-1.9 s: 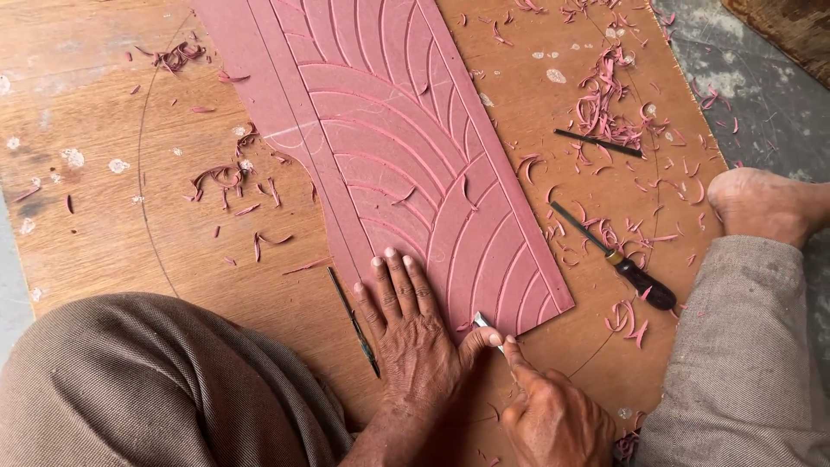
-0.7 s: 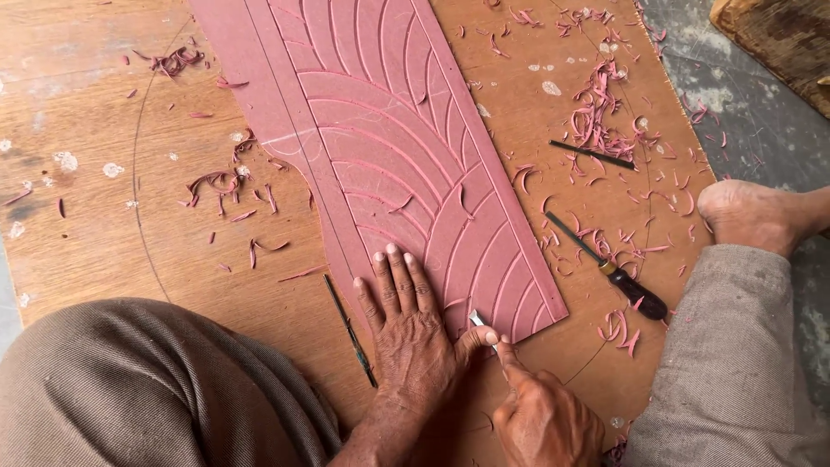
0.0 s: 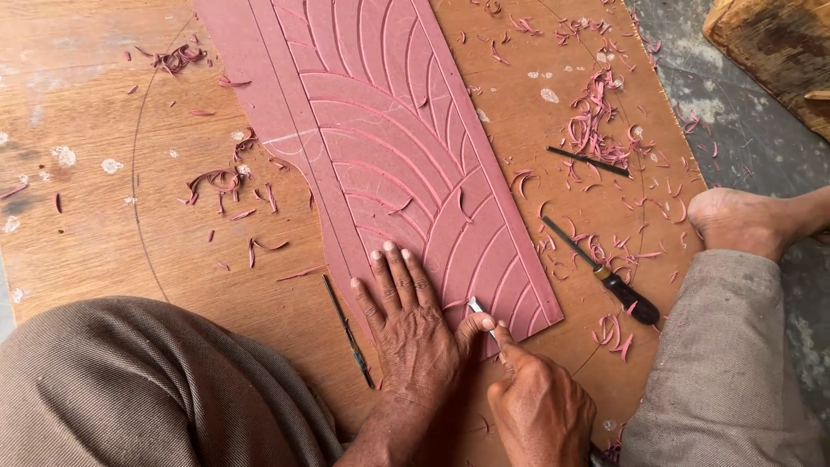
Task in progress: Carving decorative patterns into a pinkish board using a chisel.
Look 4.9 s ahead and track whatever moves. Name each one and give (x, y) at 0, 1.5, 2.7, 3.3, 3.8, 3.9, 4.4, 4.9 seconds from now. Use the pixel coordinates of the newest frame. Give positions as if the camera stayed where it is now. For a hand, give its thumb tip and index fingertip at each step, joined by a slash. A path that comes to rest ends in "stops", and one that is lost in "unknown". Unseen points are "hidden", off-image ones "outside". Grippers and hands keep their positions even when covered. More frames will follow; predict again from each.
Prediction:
carving chisel with dark wooden handle: (497, 335) (493, 328) (490, 313) (490, 305) (493, 298) (491, 305) (492, 293) (493, 285)
left hand: (492, 311)/(403, 253) (492, 301)/(402, 231) (484, 285)/(394, 226) (484, 276)/(392, 223) (488, 274)/(389, 215) (485, 279)/(393, 217) (484, 267)/(387, 211) (485, 259)/(381, 206)
right hand: (511, 375)/(501, 325) (503, 361)/(496, 313) (495, 333)/(497, 309) (502, 321)/(498, 299) (503, 313)/(498, 288) (501, 315)/(497, 289) (500, 308)/(495, 284) (502, 296)/(500, 279)

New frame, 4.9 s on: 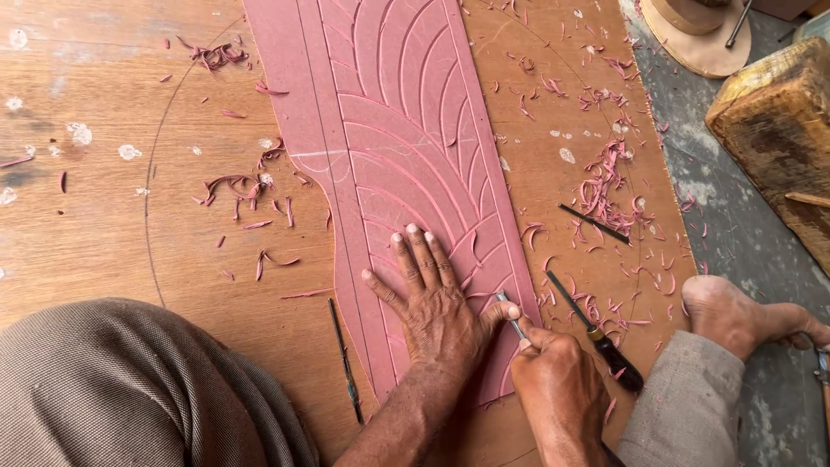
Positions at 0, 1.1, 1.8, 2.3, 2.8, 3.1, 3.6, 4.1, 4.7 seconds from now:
carving chisel with dark wooden handle: (519, 331) (520, 326) (533, 311) (525, 321) (539, 312) (542, 285) (547, 351) (512, 394) outside
left hand: (521, 305)/(424, 236) (523, 304)/(426, 221) (527, 297)/(425, 223) (526, 302)/(428, 224) (534, 298)/(428, 225) (498, 371)/(473, 300) (477, 317)/(432, 240) (460, 434)/(426, 356) outside
right hand: (528, 344)/(525, 325) (527, 338)/(526, 319) (542, 320)/(533, 305) (533, 328)/(530, 314) (553, 321)/(537, 303) (562, 306)/(554, 282) (544, 359)/(547, 322) (511, 405)/(508, 363) outside/(561, 463)

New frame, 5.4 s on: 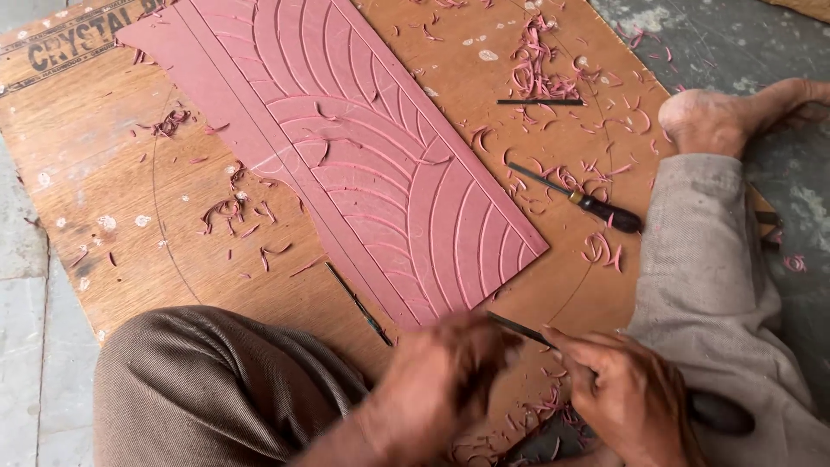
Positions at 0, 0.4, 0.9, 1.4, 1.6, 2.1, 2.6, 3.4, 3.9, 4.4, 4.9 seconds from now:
carving chisel with dark wooden handle: (551, 345) (602, 246) (525, 238) (545, 257) (545, 258) (543, 256) (545, 261) (543, 263) (539, 268) (514, 353) (538, 348)
left hand: (500, 372)/(514, 364) (469, 332)/(472, 314) (467, 288)/(485, 280) (473, 300)/(495, 285) (474, 299)/(495, 283) (473, 299)/(498, 281) (474, 299)/(500, 281) (471, 297)/(493, 283) (471, 298)/(488, 285) (412, 355)/(446, 347) (469, 350)/(383, 246)
right hand: (566, 353)/(547, 324) (516, 307)/(515, 292) (570, 190)/(591, 142) (663, 152)/(670, 132) (685, 139)/(665, 146) (752, 82)/(657, 159) (809, 68)/(689, 134) (631, 103)/(600, 177) (597, 101)/(575, 199) (532, 364)/(516, 338) (533, 368)/(517, 339)

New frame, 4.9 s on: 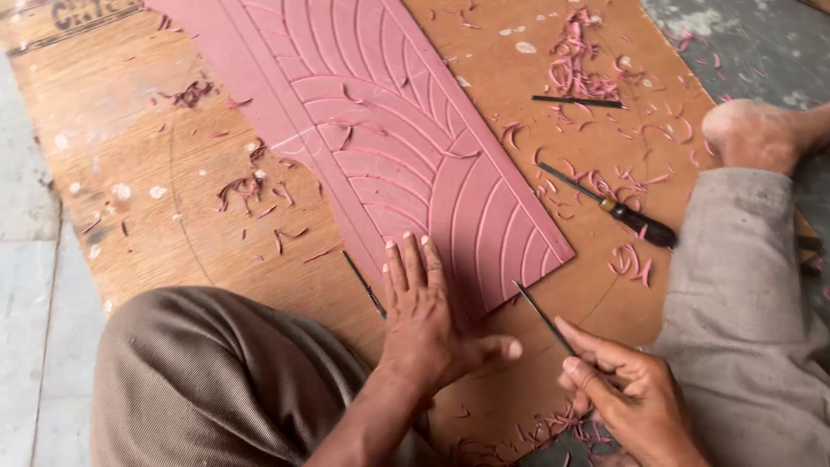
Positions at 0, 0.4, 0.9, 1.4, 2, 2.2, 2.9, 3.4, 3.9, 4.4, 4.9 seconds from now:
carving chisel with dark wooden handle: (572, 353) (534, 343) (514, 345) (509, 338) (510, 329) (509, 331) (506, 324) (496, 311) (502, 316) (497, 316) (491, 308)
left hand: (505, 347)/(424, 233) (494, 331)/(390, 250) (506, 334)/(399, 256) (502, 328)/(399, 257) (499, 320)/(398, 255) (500, 324)/(398, 255) (493, 307)/(396, 251) (483, 291)/(392, 250) (448, 273)/(379, 235) (487, 302)/(385, 238) (478, 288)/(383, 238)
right hand: (565, 372)/(549, 341) (559, 368)/(528, 319) (553, 378)/(513, 329) (555, 377)/(512, 324) (549, 361)/(508, 314) (553, 365)/(508, 317) (538, 348)/(504, 305) (520, 334)/(491, 290) (528, 346)/(503, 299) (531, 358)/(498, 303) (520, 343)/(490, 292)

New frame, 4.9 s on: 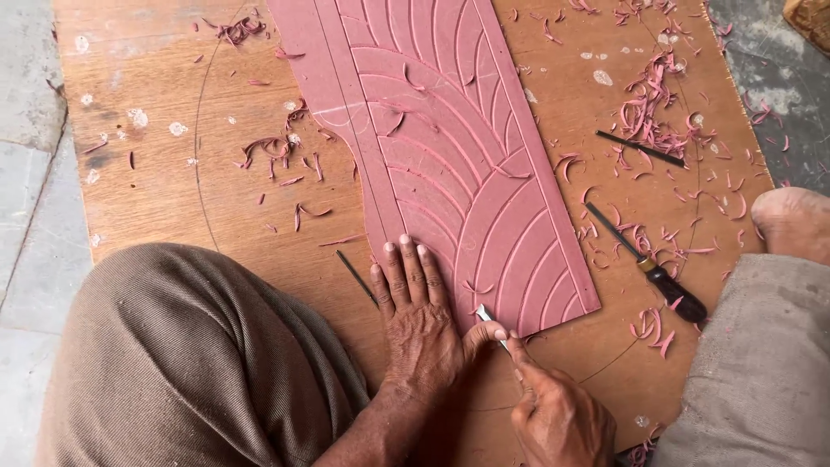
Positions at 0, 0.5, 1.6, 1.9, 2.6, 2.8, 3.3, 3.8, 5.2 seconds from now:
carving chisel with dark wooden handle: (508, 348) (505, 341) (505, 330) (503, 325) (501, 315) (500, 312) (498, 296) (499, 289) (498, 262)
left hand: (507, 328)/(416, 247) (503, 313)/(412, 248) (504, 313)/(418, 222) (503, 306)/(417, 222) (499, 288)/(411, 219) (497, 283)/(410, 215) (496, 268)/(406, 204) (498, 263)/(405, 197) (488, 228)/(402, 168)
right hand: (533, 393)/(512, 330) (518, 374)/(507, 321) (525, 378)/(506, 317) (524, 371)/(507, 315) (514, 357)/(506, 305) (513, 347)/(506, 303) (513, 332)/(507, 293) (510, 325)/(510, 289) (504, 274)/(503, 255)

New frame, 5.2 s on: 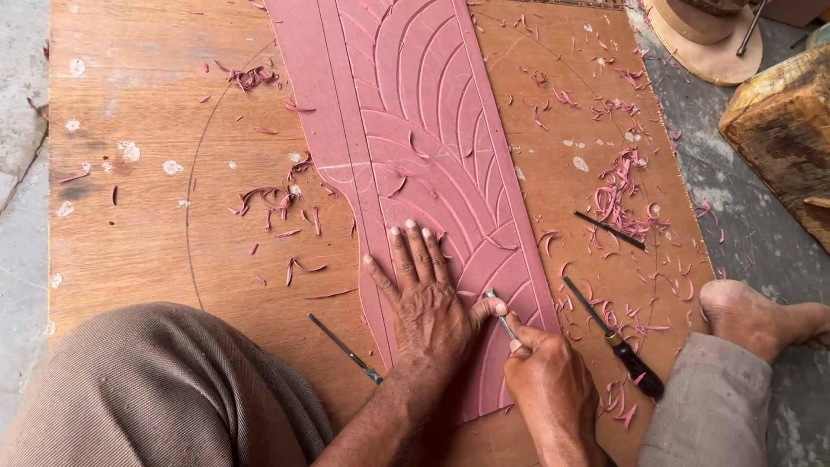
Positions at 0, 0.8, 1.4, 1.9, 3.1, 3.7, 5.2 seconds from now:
carving chisel with dark wooden handle: (510, 332) (512, 315) (513, 304) (521, 303) (521, 298) (527, 293) (529, 292)
left hand: (508, 301)/(425, 231) (508, 284)/(428, 216) (510, 276)/(430, 209) (510, 273)/(430, 207) (518, 276)/(439, 203) (519, 272)/(436, 201) (522, 269)/(435, 199)
right hand: (518, 346)/(513, 325) (517, 326)/(516, 308) (519, 314)/(520, 296) (520, 307)/(521, 289) (528, 308)/(526, 292) (531, 308)/(529, 289) (544, 303)/(536, 283)

